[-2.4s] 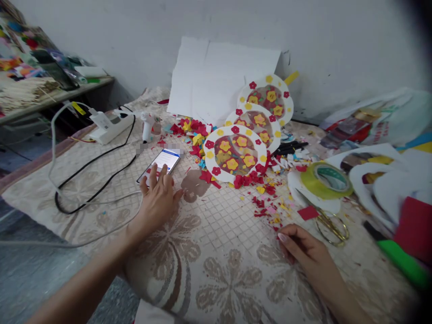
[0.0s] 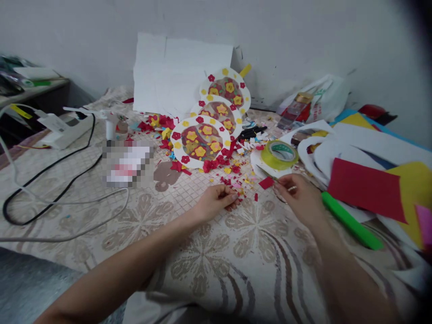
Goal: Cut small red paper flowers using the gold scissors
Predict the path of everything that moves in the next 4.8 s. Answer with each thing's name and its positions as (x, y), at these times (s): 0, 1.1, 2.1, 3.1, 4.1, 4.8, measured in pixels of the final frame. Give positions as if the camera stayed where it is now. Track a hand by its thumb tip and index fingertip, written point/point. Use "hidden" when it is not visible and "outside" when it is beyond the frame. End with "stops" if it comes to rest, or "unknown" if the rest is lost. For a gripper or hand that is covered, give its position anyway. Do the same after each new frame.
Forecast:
gold scissors: (277, 184) (258, 191) (254, 193) (246, 211) stops
small red paper flower piece: (238, 193) (238, 193) (238, 199) (230, 185) stops
left hand: (241, 196)/(236, 201) (238, 195)/(234, 199) (240, 201)/(237, 204) (232, 188)/(229, 191) (233, 190)/(230, 193) (233, 190)/(230, 194)
right hand: (275, 185)/(278, 183) (246, 198)/(243, 198) (241, 201)/(242, 203) (238, 215)/(250, 226) stops

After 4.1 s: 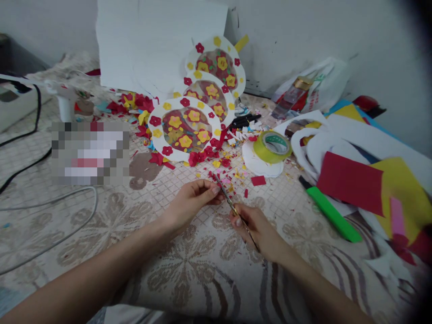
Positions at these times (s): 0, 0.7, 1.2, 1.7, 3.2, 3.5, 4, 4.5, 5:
gold scissors: (234, 210) (234, 210) (235, 212) (236, 214) (265, 192) (256, 196) (256, 197) (253, 218) (249, 220)
small red paper flower piece: (219, 185) (219, 187) (219, 189) (219, 192) (224, 199) (222, 199) (222, 198) (212, 184) (215, 187)
left hand: (221, 190)/(218, 193) (221, 190)/(218, 194) (222, 192)/(219, 195) (222, 195)/(220, 199) (225, 201)/(224, 204) (225, 203)/(228, 204) (224, 202)/(223, 205) (214, 185)/(211, 186) (216, 188)/(213, 189)
right hand: (227, 218)/(238, 228) (226, 215)/(239, 229) (227, 219)/(241, 231) (229, 221)/(243, 233) (243, 202)/(243, 201) (236, 209)/(234, 206) (248, 206)/(238, 207) (255, 224)/(262, 237) (245, 231)/(259, 238)

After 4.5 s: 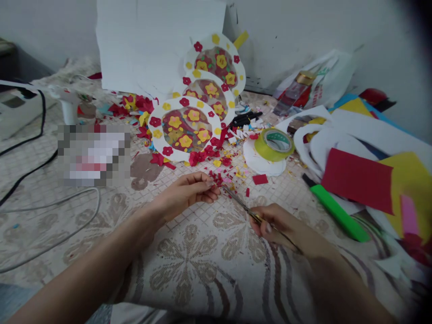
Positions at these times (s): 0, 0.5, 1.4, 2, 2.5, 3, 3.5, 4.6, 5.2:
gold scissors: (254, 217) (250, 219) (247, 219) (243, 216) (245, 218) (251, 198) (243, 199) (243, 200) (239, 199)
small red paper flower piece: (212, 184) (215, 187) (214, 187) (210, 181) (212, 183) (223, 195) (227, 202) stops
left hand: (214, 184)/(211, 186) (216, 188)/(213, 189) (215, 187)/(213, 188) (211, 178)/(207, 184) (213, 182)/(206, 185) (224, 198)/(221, 200) (226, 204)/(226, 204) (230, 208)/(226, 209) (229, 207)/(230, 206)
right hand: (255, 224)/(264, 237) (246, 231)/(261, 238) (237, 230)/(258, 235) (232, 224)/(250, 230) (236, 228)/(251, 234) (234, 208)/(235, 208) (232, 207)/(229, 206) (232, 210)/(231, 209) (232, 208)/(234, 212)

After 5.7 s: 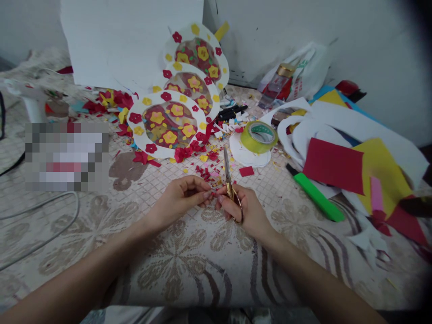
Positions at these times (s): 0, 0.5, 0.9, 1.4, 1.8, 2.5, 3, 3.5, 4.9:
gold scissors: (229, 187) (229, 187) (227, 189) (229, 203) (225, 204) (225, 205) (225, 204) (230, 206) (230, 206)
small red paper flower piece: (213, 193) (214, 195) (215, 197) (199, 177) (197, 176) (197, 176) (196, 175) (197, 178) (195, 180)
left hand: (212, 195)/(210, 191) (213, 199)/(214, 200) (214, 200)/(213, 202) (198, 180)/(197, 179) (196, 177)/(194, 177) (197, 177)/(194, 177) (196, 175)/(193, 177) (196, 180)/(196, 180) (195, 179)/(194, 180)
right hand: (218, 198)/(216, 198) (218, 198)/(218, 199) (216, 200)/(217, 200) (223, 207)/(234, 221) (217, 212)/(236, 222) (215, 213)/(233, 221) (213, 211)/(234, 217) (225, 215)/(239, 225) (220, 215)/(240, 220)

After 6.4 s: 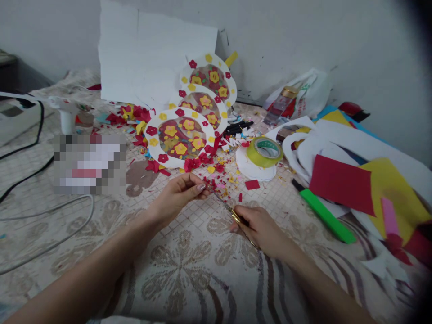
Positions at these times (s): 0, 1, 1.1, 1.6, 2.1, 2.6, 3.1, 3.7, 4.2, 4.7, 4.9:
gold scissors: (234, 215) (232, 214) (231, 214) (231, 214) (233, 215) (265, 186) (265, 181) stops
small red paper flower piece: (205, 184) (206, 185) (206, 185) (206, 185) (205, 183) (209, 190) (221, 205) stops
left hand: (207, 187)/(203, 187) (206, 186)/(204, 187) (206, 186)/(204, 186) (207, 186)/(204, 187) (205, 184)/(201, 184) (210, 192)/(206, 193) (221, 207)/(217, 205) stops
right hand: (227, 223)/(243, 229) (222, 223)/(241, 228) (222, 223)/(239, 230) (222, 223)/(239, 231) (226, 222)/(241, 230) (263, 193)/(269, 192) (226, 209)/(222, 207) (228, 208)/(226, 210) (226, 208)/(223, 206) stops

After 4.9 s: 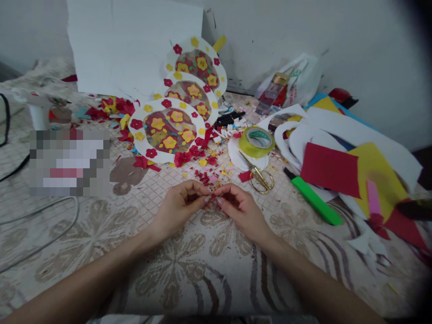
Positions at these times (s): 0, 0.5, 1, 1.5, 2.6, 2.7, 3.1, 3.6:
right hand: (218, 200)/(215, 196) (216, 200)/(218, 199) (215, 200)/(217, 199) (216, 200)/(216, 200) (216, 202)/(216, 206) stops

